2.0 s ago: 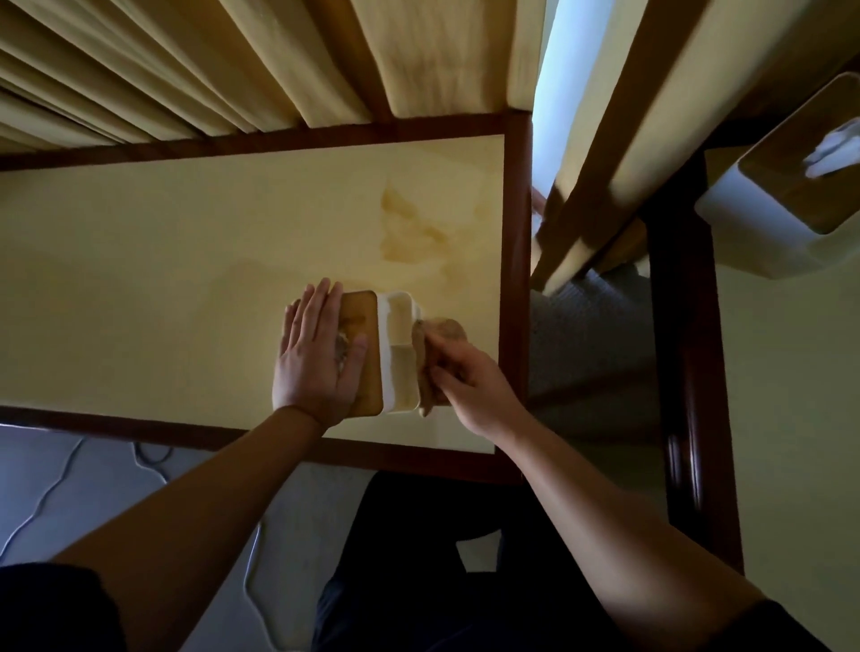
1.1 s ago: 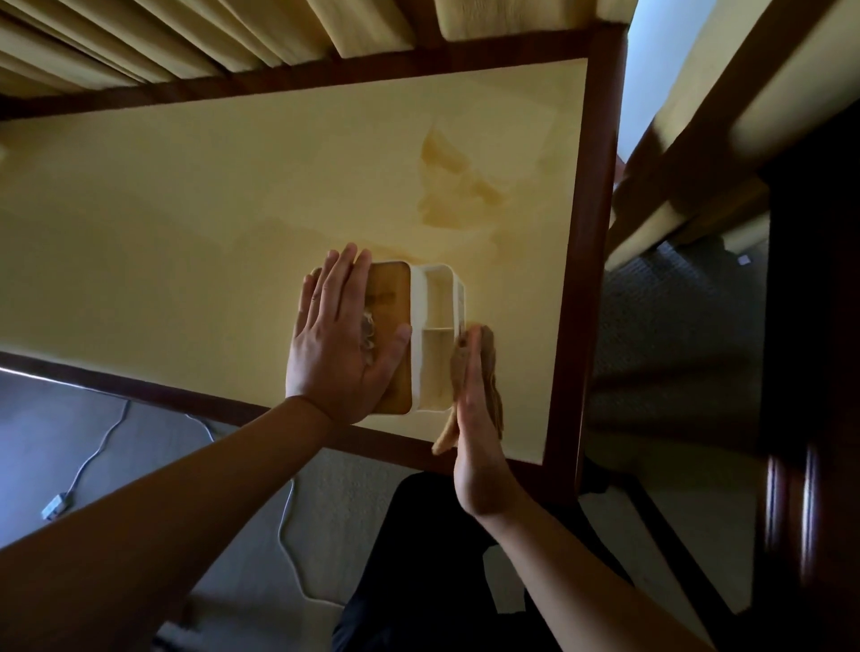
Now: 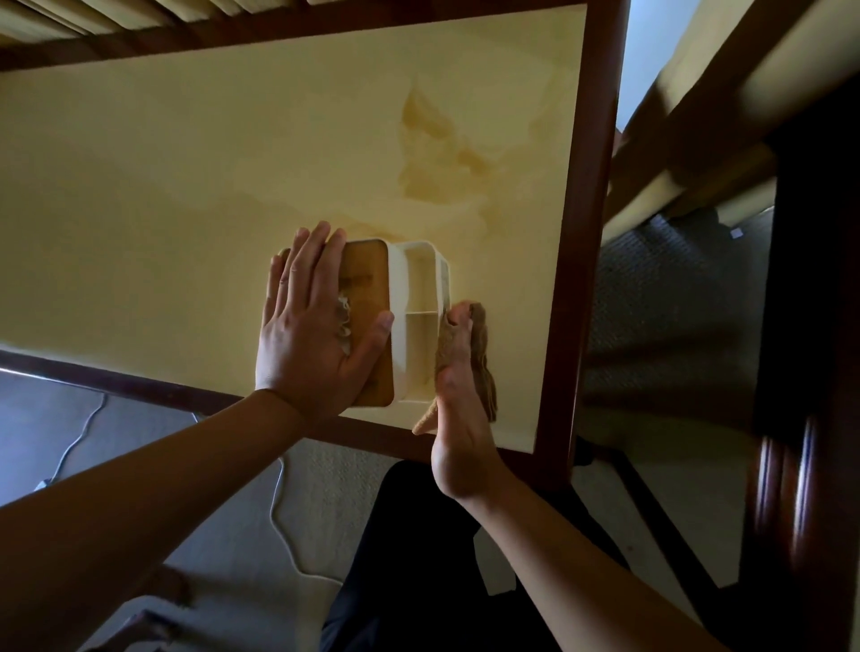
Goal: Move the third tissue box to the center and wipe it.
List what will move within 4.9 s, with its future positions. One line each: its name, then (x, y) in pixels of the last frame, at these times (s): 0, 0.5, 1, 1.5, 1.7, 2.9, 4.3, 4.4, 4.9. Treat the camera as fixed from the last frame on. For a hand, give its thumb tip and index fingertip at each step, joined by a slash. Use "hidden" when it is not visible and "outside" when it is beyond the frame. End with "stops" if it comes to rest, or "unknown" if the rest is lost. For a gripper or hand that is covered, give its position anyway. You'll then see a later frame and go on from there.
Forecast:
white tissue box with wooden lid: (365, 324) (366, 322) (366, 322) (367, 322) (363, 320) (364, 321) (347, 319) (351, 321) (356, 337)
brown cleaning cloth: (464, 363) (472, 308) (463, 341) (464, 326) (448, 262) (460, 342) (450, 295) (448, 320) (441, 312)
left hand: (382, 302)/(333, 230) (381, 304)/(332, 228) (381, 302)/(330, 230) (394, 310)/(331, 230) (391, 310)/(328, 231) (395, 309)/(328, 229) (385, 279)/(279, 240) (399, 298)/(303, 232) (412, 355)/(348, 252)
right hand: (445, 361)/(465, 305) (442, 301)/(455, 255) (443, 339)/(460, 277) (436, 312)/(458, 258) (434, 255)/(447, 209) (429, 345)/(451, 278) (443, 295)/(430, 242) (434, 323)/(422, 266) (415, 317)/(417, 247)

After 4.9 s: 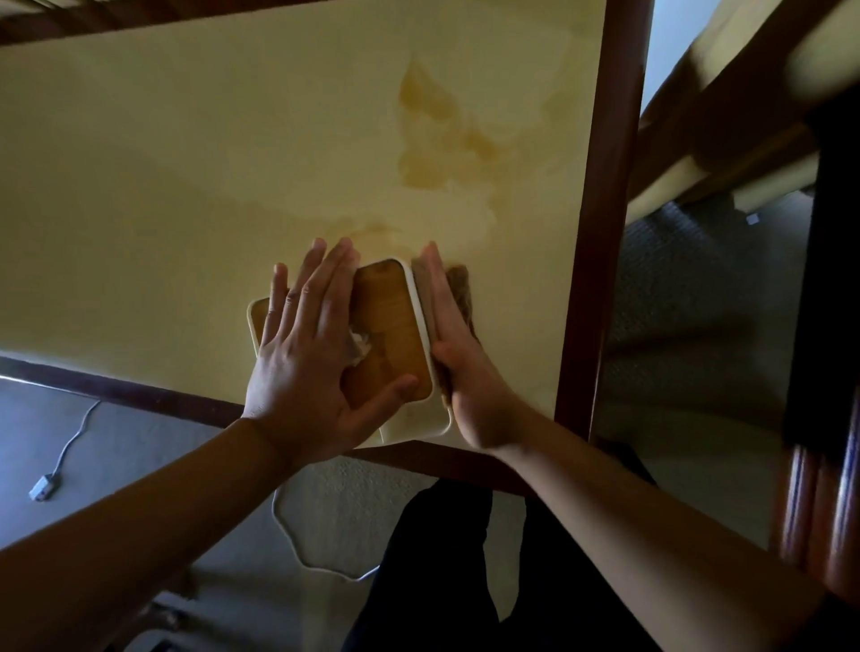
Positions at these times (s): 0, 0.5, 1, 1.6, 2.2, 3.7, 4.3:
white tissue box with wooden lid: (353, 347) (355, 356) (356, 357) (356, 364) (360, 366) (353, 368) (341, 359)
brown cleaning cloth: (447, 316) (454, 342) (428, 256) (466, 419) (454, 303) (447, 306) (437, 275)
left hand: (417, 366)/(343, 251) (417, 365)/(346, 250) (415, 362)/(350, 254) (393, 352)/(354, 260) (396, 350)/(356, 262) (398, 358)/(350, 260) (379, 278)/(251, 305)
right hand: (419, 322)/(421, 243) (418, 366)/(410, 272) (407, 253)/(403, 192) (443, 442)/(448, 348) (425, 313)/(427, 242) (421, 305)/(419, 232) (416, 269)/(408, 221)

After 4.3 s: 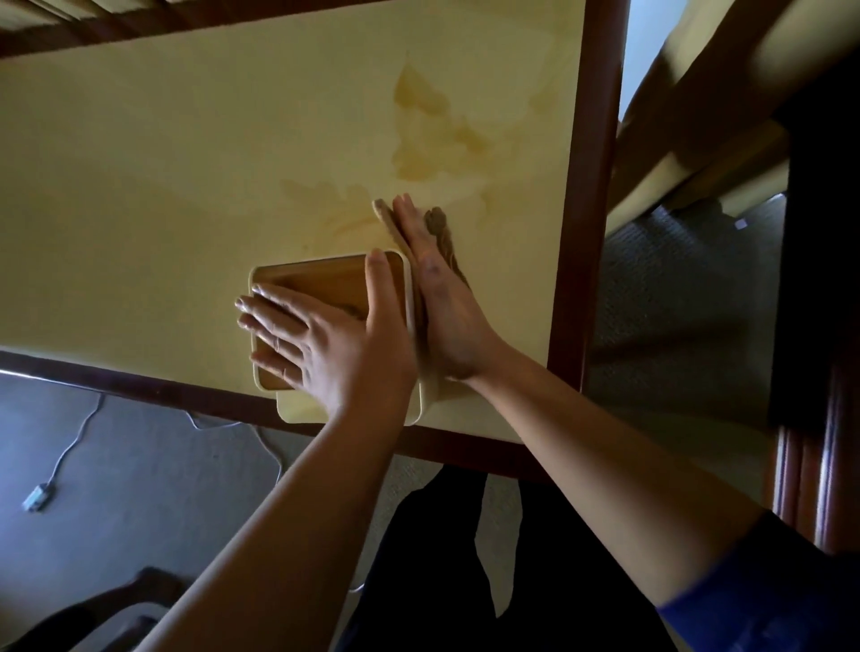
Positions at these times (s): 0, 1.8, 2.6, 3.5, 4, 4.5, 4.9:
white tissue box with wooden lid: (336, 336) hidden (333, 309) (334, 309) (335, 309) (334, 308) (319, 300)
brown cleaning cloth: (427, 255) hidden (435, 351) (431, 333) (380, 216) (433, 352) (388, 217)

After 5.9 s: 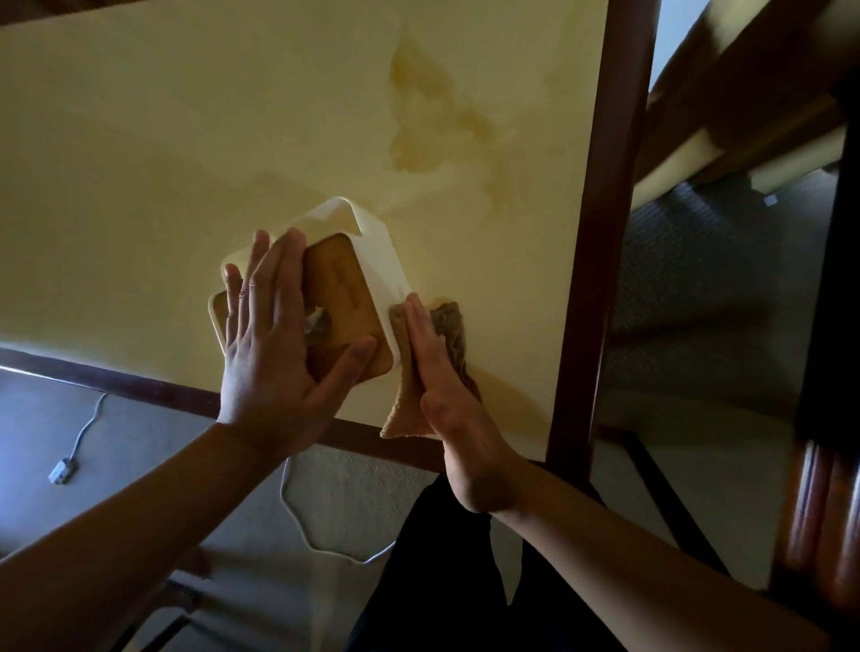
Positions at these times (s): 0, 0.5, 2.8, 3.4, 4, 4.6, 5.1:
white tissue box with wooden lid: (314, 302) (301, 305) (314, 305) (311, 305) (305, 307) (304, 313) (293, 348)
brown cleaning cloth: (427, 368) (376, 221) (426, 325) (427, 338) (371, 203) (417, 381) (362, 263)
left hand: (373, 325)/(290, 232) (357, 311)/(287, 232) (368, 318)/(293, 233) (366, 321)/(290, 233) (365, 317)/(288, 233) (361, 322)/(289, 234) (335, 449)/(332, 284)
right hand: (406, 372)/(405, 295) (347, 201)/(335, 156) (390, 318)/(369, 247) (401, 352)/(404, 277) (346, 194)/(345, 144) (416, 381)/(400, 311) (427, 270)/(412, 227)

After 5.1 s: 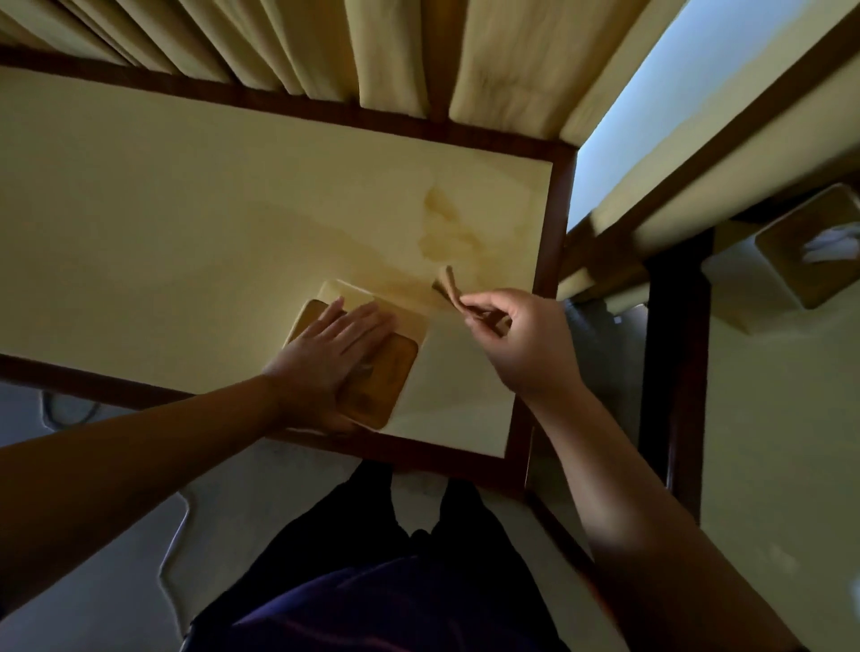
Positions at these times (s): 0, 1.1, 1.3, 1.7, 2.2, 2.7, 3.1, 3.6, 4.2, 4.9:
white tissue box with wooden lid: (356, 356) (286, 334) (272, 331) (222, 335) (228, 336) (224, 337) (223, 333) (228, 333) (260, 335) (266, 334)
brown cleaning cloth: (464, 300) (428, 365) (428, 365) (428, 365) (445, 361) (239, 312) (227, 374) (292, 346) (286, 352) (316, 315)
left hand: (377, 431)/(389, 318) (329, 335)/(293, 265) (275, 332)/(256, 260) (192, 311)/(201, 256) (227, 309)/(248, 263) (217, 299)/(222, 246) (209, 298)/(206, 239) (234, 309)/(246, 262) (255, 311)/(260, 265) (256, 312)/(266, 266)
right hand: (472, 313)/(467, 290) (336, 340)/(362, 295) (276, 335)/(310, 288) (254, 335)/(268, 273) (437, 402)/(437, 374) (277, 294)/(277, 278) (278, 402)/(248, 382) (329, 331)/(315, 321) (297, 355)/(305, 319) (308, 316)/(318, 283)

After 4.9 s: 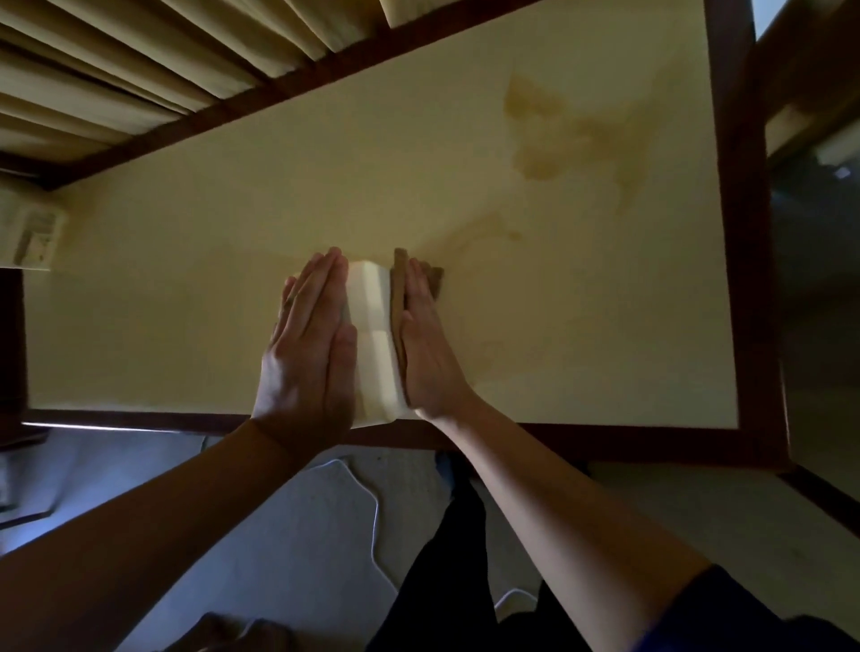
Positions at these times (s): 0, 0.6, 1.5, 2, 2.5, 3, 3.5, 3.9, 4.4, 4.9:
white tissue box with wooden lid: (360, 343) (355, 342) (356, 342) (362, 342) (359, 341) (361, 342) (361, 340) (361, 343) (349, 345) (339, 352)
brown cleaning cloth: (410, 302) (382, 320) (385, 316) (415, 384) (391, 295) (417, 390) (396, 296) (409, 416) (369, 407) (497, 293)
right hand: (406, 306)/(407, 263) (378, 331)/(384, 275) (379, 320)/(376, 263) (411, 389)/(413, 336) (386, 289)/(381, 246) (408, 389)/(414, 338) (389, 284)/(385, 244) (389, 427)/(407, 355) (399, 411)/(385, 346) (541, 348)/(515, 319)

